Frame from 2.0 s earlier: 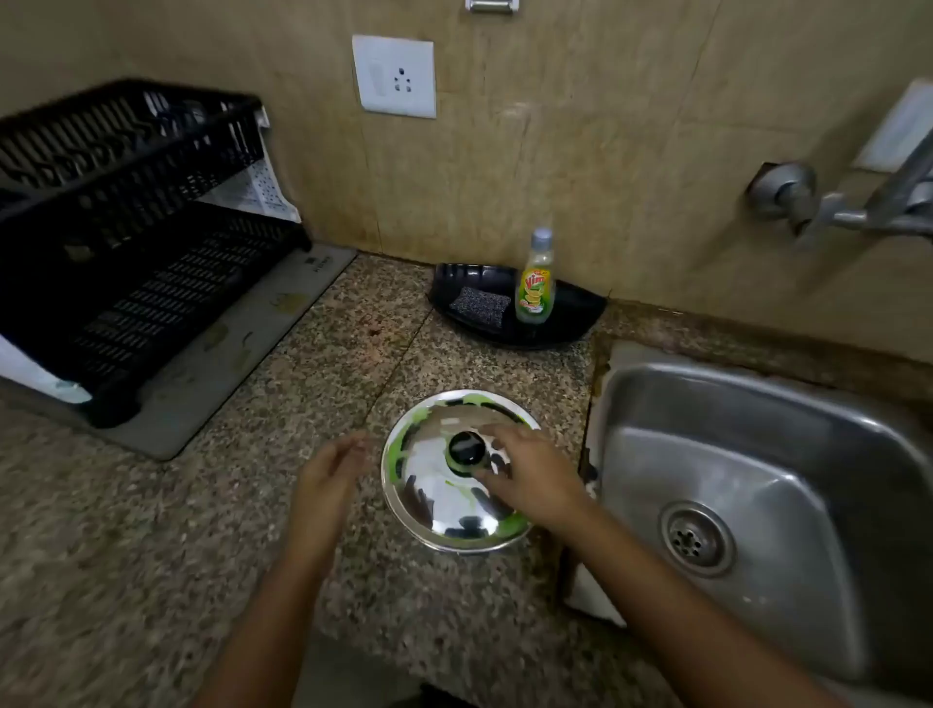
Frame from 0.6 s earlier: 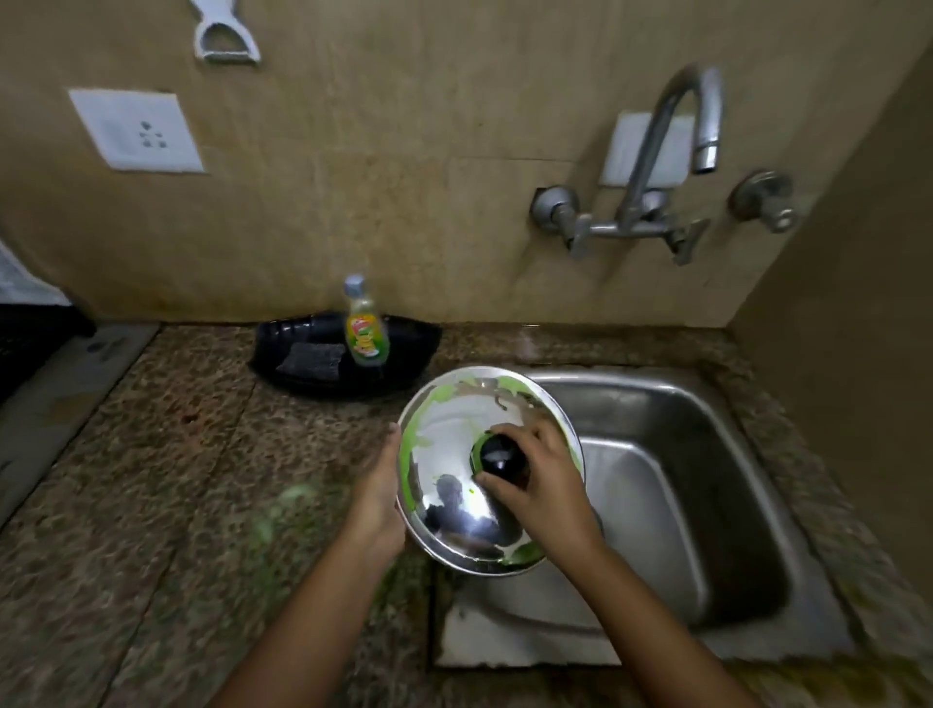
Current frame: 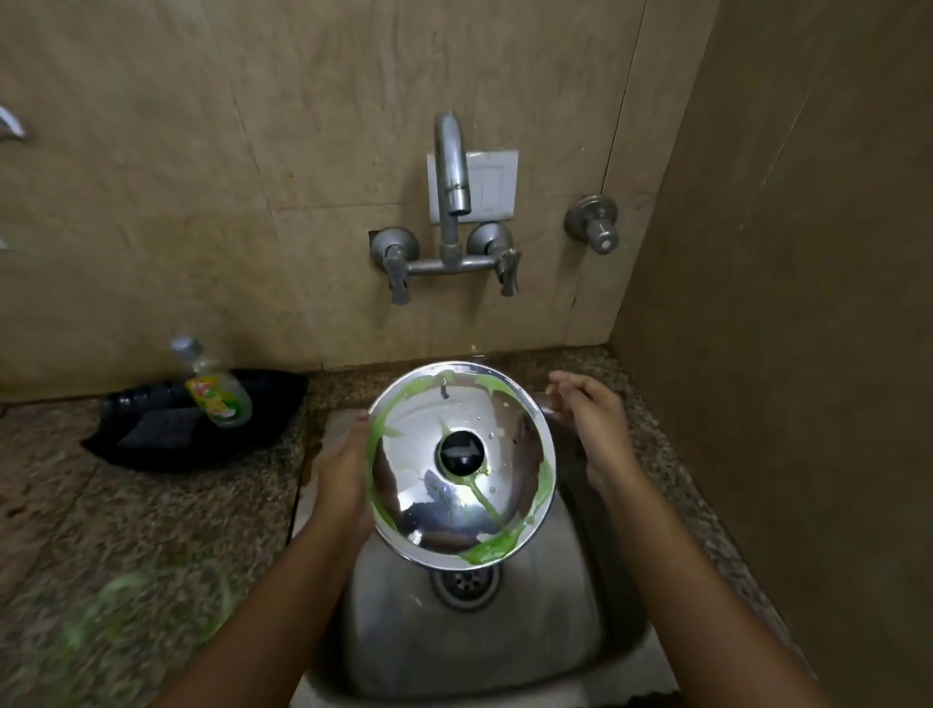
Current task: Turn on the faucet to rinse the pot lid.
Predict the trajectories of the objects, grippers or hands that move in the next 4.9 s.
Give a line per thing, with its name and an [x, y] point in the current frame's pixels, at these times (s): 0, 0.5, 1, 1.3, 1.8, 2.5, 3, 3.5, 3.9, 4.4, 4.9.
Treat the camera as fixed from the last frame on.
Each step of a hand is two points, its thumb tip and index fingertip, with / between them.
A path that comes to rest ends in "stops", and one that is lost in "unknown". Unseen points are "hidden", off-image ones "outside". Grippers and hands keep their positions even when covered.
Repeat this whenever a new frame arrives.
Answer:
steel pot lid with black knob: [461, 464] [449, 421] [461, 428] [467, 432] [474, 429] [481, 409] [459, 412] [449, 391] [463, 430] [466, 415] [461, 431]
left hand: [368, 413]/[391, 428] [366, 368]/[387, 385] [380, 366]/[398, 385] [387, 371]/[405, 386] [395, 372]/[416, 386] [391, 364]/[416, 385] [380, 374]/[397, 388] [364, 365]/[384, 378] [410, 350]/[419, 375] [398, 343]/[407, 376] [404, 351]/[403, 384]
right hand: [561, 388]/[547, 380] [514, 270]/[523, 266] [504, 247]/[495, 274] [504, 256]/[494, 276] [445, 350]/[456, 324] [408, 445]/[401, 412] [485, 377]/[478, 342] [513, 388]/[515, 358] [462, 329]/[461, 342] [513, 242]/[498, 271] [467, 330]/[477, 333]

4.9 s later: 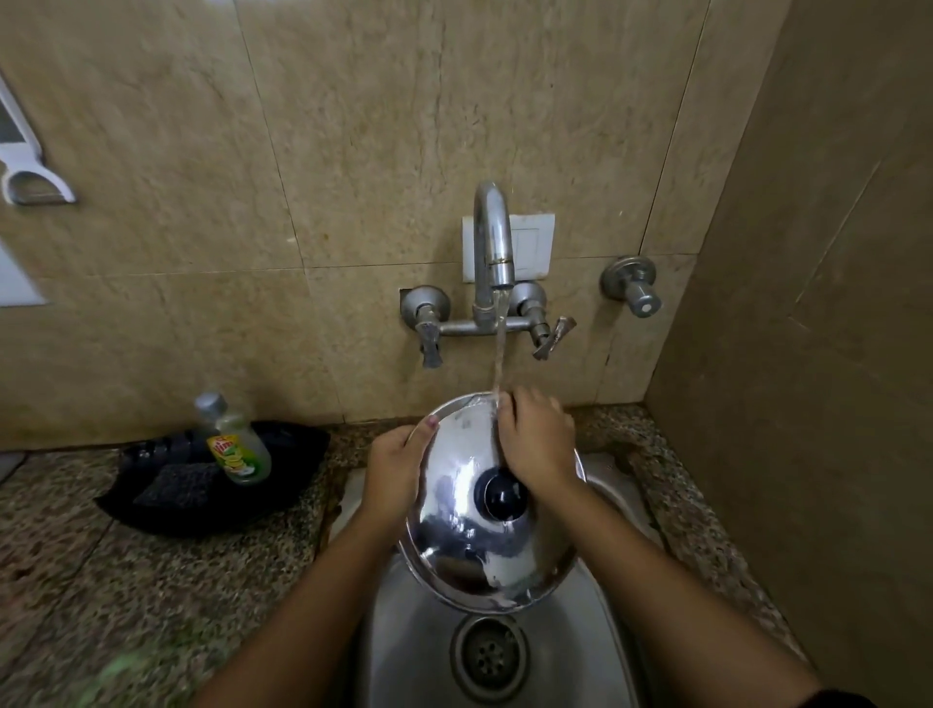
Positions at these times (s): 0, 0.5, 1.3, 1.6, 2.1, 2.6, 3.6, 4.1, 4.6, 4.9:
steel pot lid with black knob: [491, 502] [486, 512] [492, 474] [494, 458] [503, 459] [489, 485] [462, 522] [463, 547] [475, 491] [504, 505]
left hand: [433, 416]/[432, 454] [451, 413]/[452, 448] [410, 413]/[428, 433] [406, 412]/[427, 430] [420, 413]/[441, 427] [404, 422]/[424, 448] [359, 481]/[405, 548] [373, 500]/[408, 499] [392, 451]/[425, 469] [415, 462]/[447, 480]
right hand: [499, 393]/[508, 393] [441, 395]/[457, 414] [483, 386]/[477, 354] [464, 430]/[451, 401] [429, 444]/[436, 394] [516, 428]/[498, 392] [477, 491]/[468, 471] [518, 469]/[511, 480] [482, 558]/[466, 495] [470, 461]/[486, 410]

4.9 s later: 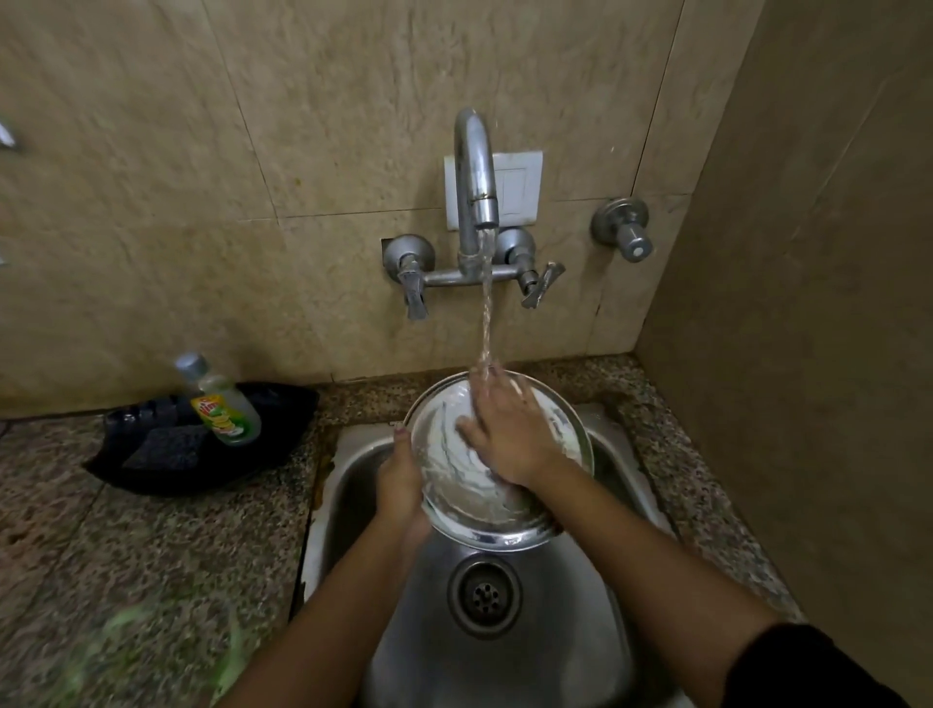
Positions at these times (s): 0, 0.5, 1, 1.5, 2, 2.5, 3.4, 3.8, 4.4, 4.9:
steel pot lid with black knob: [496, 460] [478, 450] [470, 449] [490, 483] [499, 470] [474, 441] [473, 449] [473, 430] [470, 447] [470, 439]
left hand: [405, 420]/[439, 438] [387, 410]/[422, 429] [377, 413]/[416, 423] [440, 445]/[440, 435] [451, 424]/[454, 412] [434, 399]/[434, 387] [461, 393]/[462, 393] [442, 375]/[439, 375] [466, 393]/[460, 397] [441, 375]/[439, 382]
right hand: [461, 417]/[476, 367] [510, 425]/[516, 376] [512, 472]/[493, 421] [428, 391]/[433, 391] [438, 376]/[471, 389] [447, 353]/[472, 368] [424, 370]/[466, 378] [421, 343]/[466, 358] [424, 377]/[468, 383] [429, 355]/[431, 359]

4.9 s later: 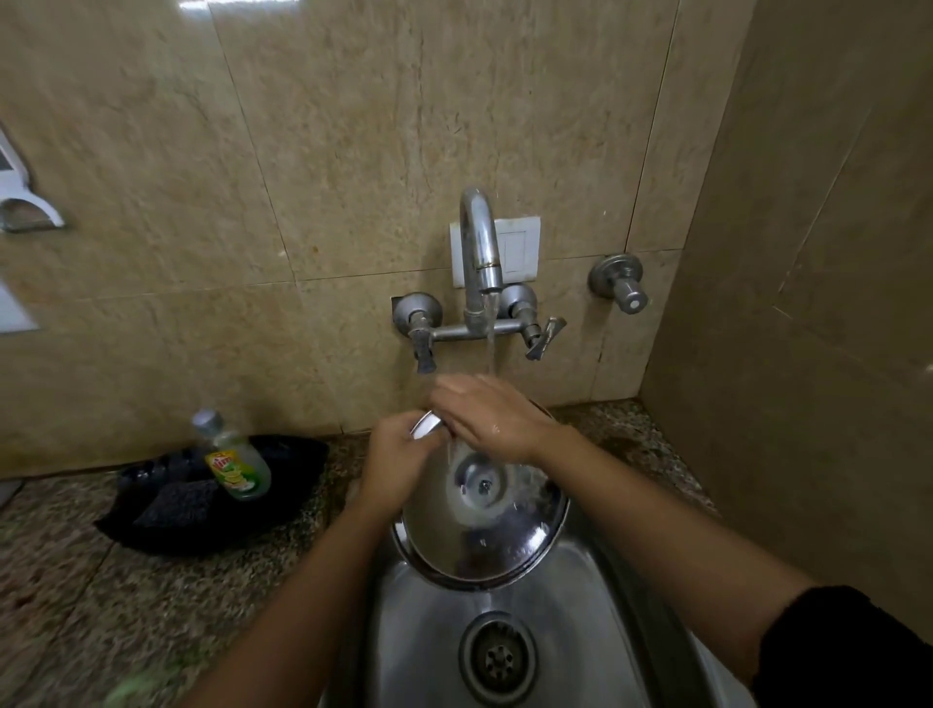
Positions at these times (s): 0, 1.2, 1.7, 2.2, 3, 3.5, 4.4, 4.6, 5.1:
steel pot lid with black knob: [480, 492] [480, 479] [483, 486] [486, 463] [486, 472] [493, 468] [488, 482] [491, 480] [481, 474]
left hand: [450, 428]/[449, 435] [425, 431]/[436, 436] [422, 418]/[436, 434] [397, 410]/[426, 434] [398, 421]/[424, 450] [406, 417]/[436, 434] [433, 412]/[443, 436] [434, 411]/[438, 445] [428, 406]/[427, 439]
right hand: [438, 408]/[440, 412] [494, 371]/[513, 394] [502, 381]/[514, 415] [450, 518]/[439, 461] [514, 493]/[523, 436] [417, 510]/[415, 445] [538, 406]/[524, 420] [527, 386]/[544, 417] [452, 381]/[446, 366]

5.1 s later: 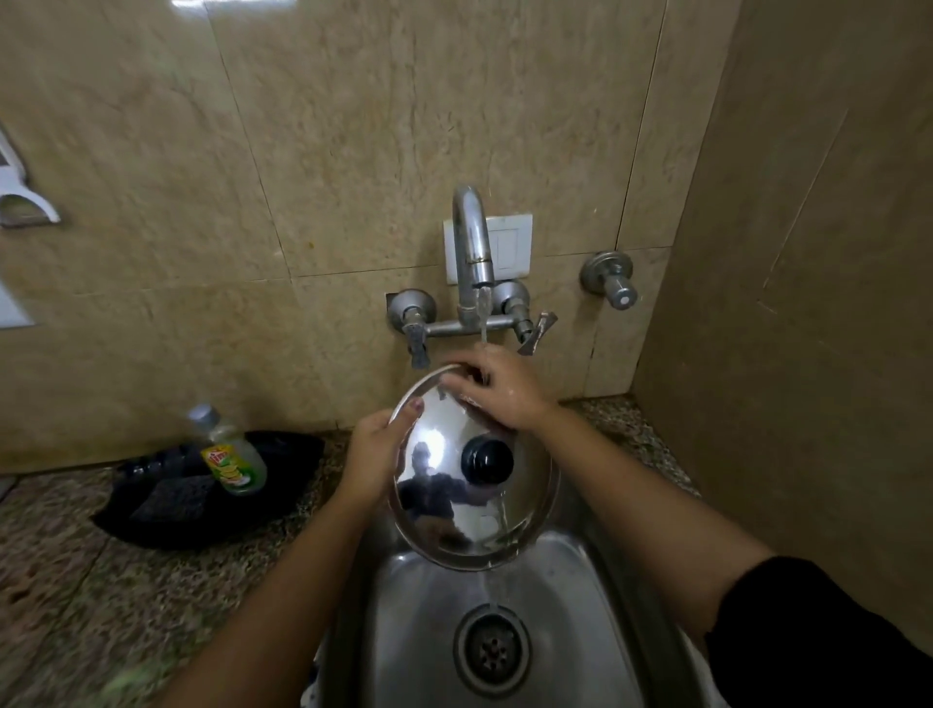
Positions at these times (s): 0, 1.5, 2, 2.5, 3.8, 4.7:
steel pot lid with black knob: [474, 466] [462, 470] [475, 447] [518, 449] [465, 476] [510, 468]
left hand: [422, 399]/[420, 432] [426, 395]/[421, 430] [409, 409]/[416, 441] [469, 394]/[470, 429] [429, 485]/[446, 487] [429, 422]/[465, 437]
right hand: [445, 375]/[440, 360] [454, 377]/[475, 395] [534, 388]/[538, 384] [586, 399]/[601, 386] [502, 443]/[488, 430] [444, 472]/[445, 417]

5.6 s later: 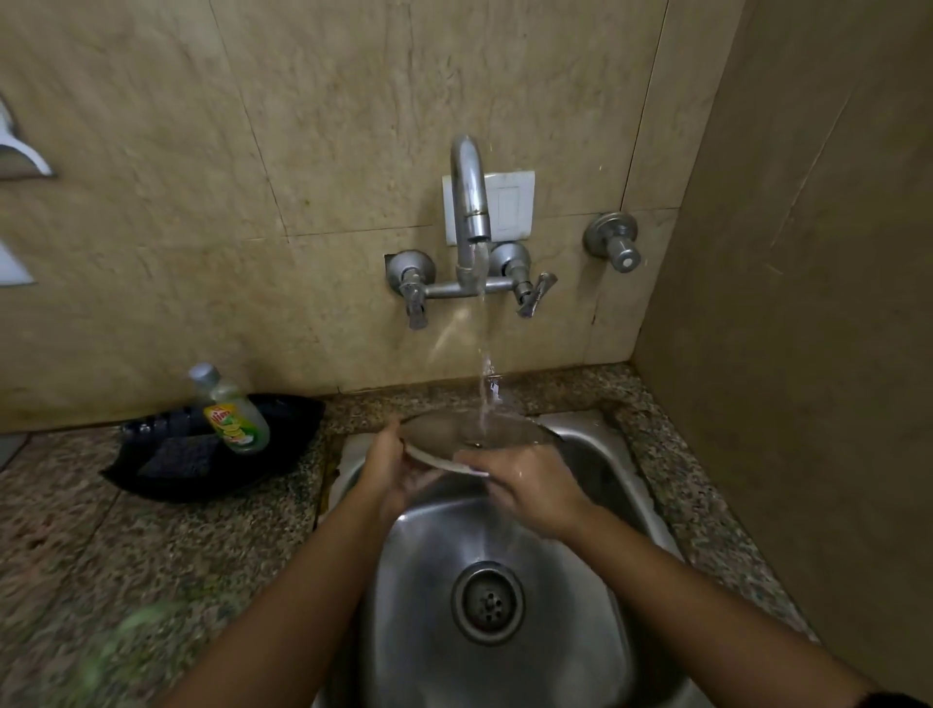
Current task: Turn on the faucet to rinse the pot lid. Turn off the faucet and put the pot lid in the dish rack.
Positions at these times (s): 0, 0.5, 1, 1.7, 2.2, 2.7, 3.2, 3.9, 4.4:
steel pot lid with black knob: [481, 441] [495, 412] [478, 416] [452, 413] [477, 415] [367, 375] outside outside outside
left hand: [404, 413]/[437, 429] [421, 398]/[436, 400] [407, 379]/[424, 391] [360, 407]/[378, 402] [393, 458]/[411, 456] [280, 442]/[295, 422] outside outside outside
right hand: [482, 473]/[458, 447] [554, 385]/[532, 387] [506, 304]/[513, 308] [525, 395]/[519, 392] [534, 379]/[523, 372] [444, 339]/[438, 332] outside outside outside

